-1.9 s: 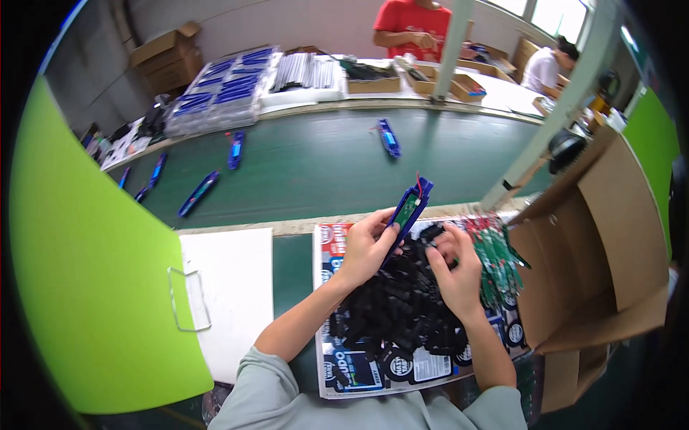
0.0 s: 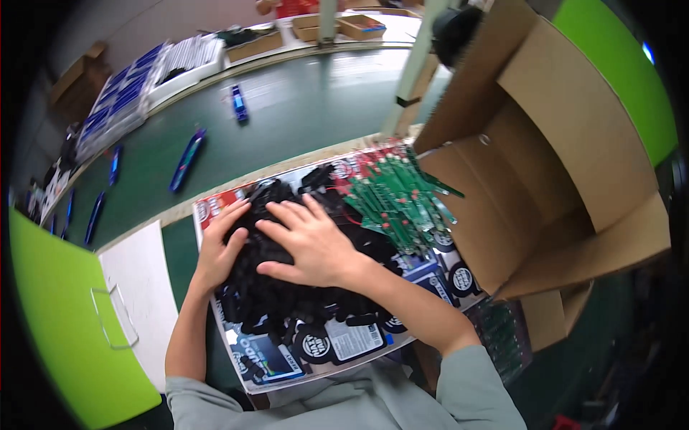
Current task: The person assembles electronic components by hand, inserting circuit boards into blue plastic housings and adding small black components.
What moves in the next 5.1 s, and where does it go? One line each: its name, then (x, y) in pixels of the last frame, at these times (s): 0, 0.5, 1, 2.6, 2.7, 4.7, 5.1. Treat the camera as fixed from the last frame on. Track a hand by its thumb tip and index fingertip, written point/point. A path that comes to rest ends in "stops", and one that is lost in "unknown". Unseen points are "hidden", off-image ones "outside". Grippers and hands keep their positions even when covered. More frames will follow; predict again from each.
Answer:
left hand: (246, 232)/(247, 206) (252, 231)/(252, 206) (255, 231)/(255, 207) (267, 231)/(264, 207) (266, 231)/(263, 208) (260, 231)/(257, 207) (262, 230)/(258, 206)
right hand: (264, 268)/(264, 221) (269, 272)/(272, 223) (273, 271)/(275, 226) (290, 254)/(287, 220) (290, 254)/(286, 222) (297, 244)/(296, 226) (313, 220)/(307, 206)

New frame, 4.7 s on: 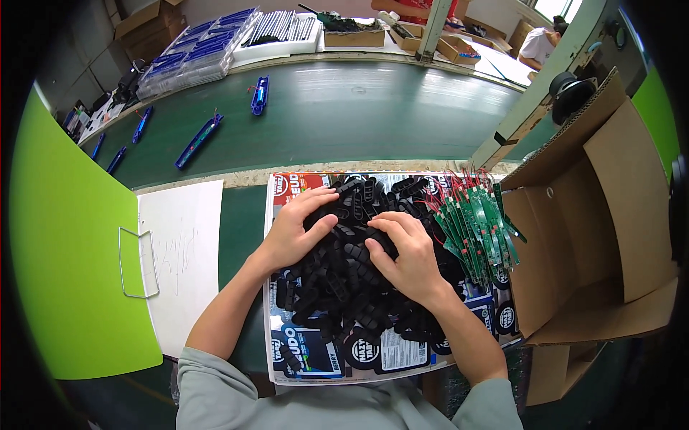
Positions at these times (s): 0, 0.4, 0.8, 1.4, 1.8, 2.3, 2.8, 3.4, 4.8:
left hand: (334, 221)/(334, 196) (336, 221)/(335, 195) (328, 219)/(331, 195) (304, 201)/(311, 184) (296, 195)/(306, 179) (293, 190)/(305, 178) unknown
right hand: (371, 244)/(375, 226) (396, 225)/(394, 209) (391, 222)/(389, 216) (367, 222)/(375, 221) (387, 204)/(389, 206) (361, 214)/(371, 223) (358, 218)/(368, 223) (357, 220)/(370, 222) (362, 231)/(380, 224)

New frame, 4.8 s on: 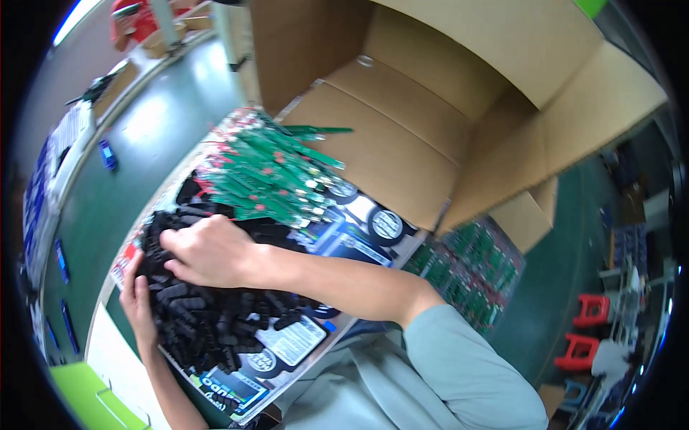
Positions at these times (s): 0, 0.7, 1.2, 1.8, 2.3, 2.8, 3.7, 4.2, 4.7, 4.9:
left hand: (139, 276)/(138, 255) (154, 275)/(147, 252) (151, 276)/(146, 254) unknown
right hand: (172, 268)/(181, 249) (182, 261)/(183, 244) (181, 252)/(179, 239) (164, 199)/(176, 199) (329, 302)/(279, 259) (313, 298)/(289, 271) (305, 297)/(294, 275) (222, 289)/(203, 265) (302, 328)/(258, 298) (300, 318)/(262, 301)

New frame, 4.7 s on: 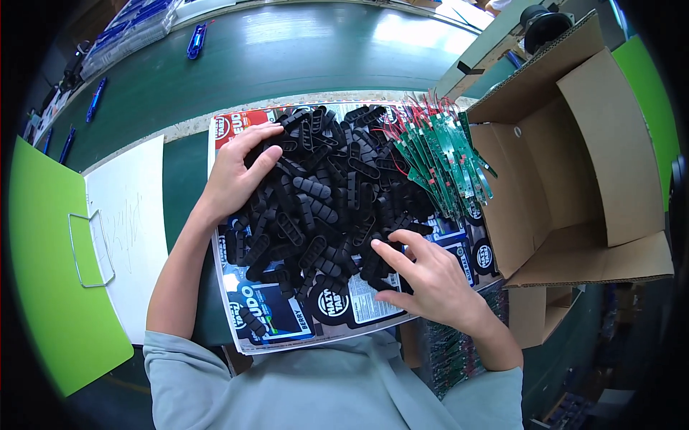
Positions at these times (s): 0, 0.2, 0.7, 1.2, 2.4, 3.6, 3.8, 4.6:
black rubber button strip: hidden hidden hidden hidden hidden (325, 173) (325, 175) (339, 177)
right hand: (384, 294)/(379, 247) (386, 285)/(377, 252) (398, 278)/(390, 255) (399, 275)/(392, 259) (344, 279)/(352, 262) (348, 190)/(344, 168) (341, 191)/(342, 170) (353, 194)/(357, 172)

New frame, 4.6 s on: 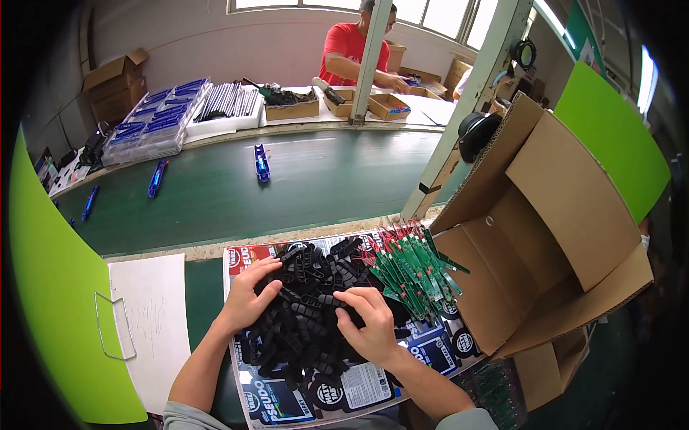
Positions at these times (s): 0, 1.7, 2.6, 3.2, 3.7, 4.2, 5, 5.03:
black rubber button strip: (327, 299) (349, 299) (354, 305) (357, 306) (370, 301) (371, 297) stops
right hand: (340, 310)/(340, 294) (355, 304)/(361, 295) (364, 300)/(364, 290) (365, 300)/(363, 290) (370, 292)/(371, 279) (371, 289)/(367, 276) (369, 292)/(367, 281) (369, 292)/(367, 281)

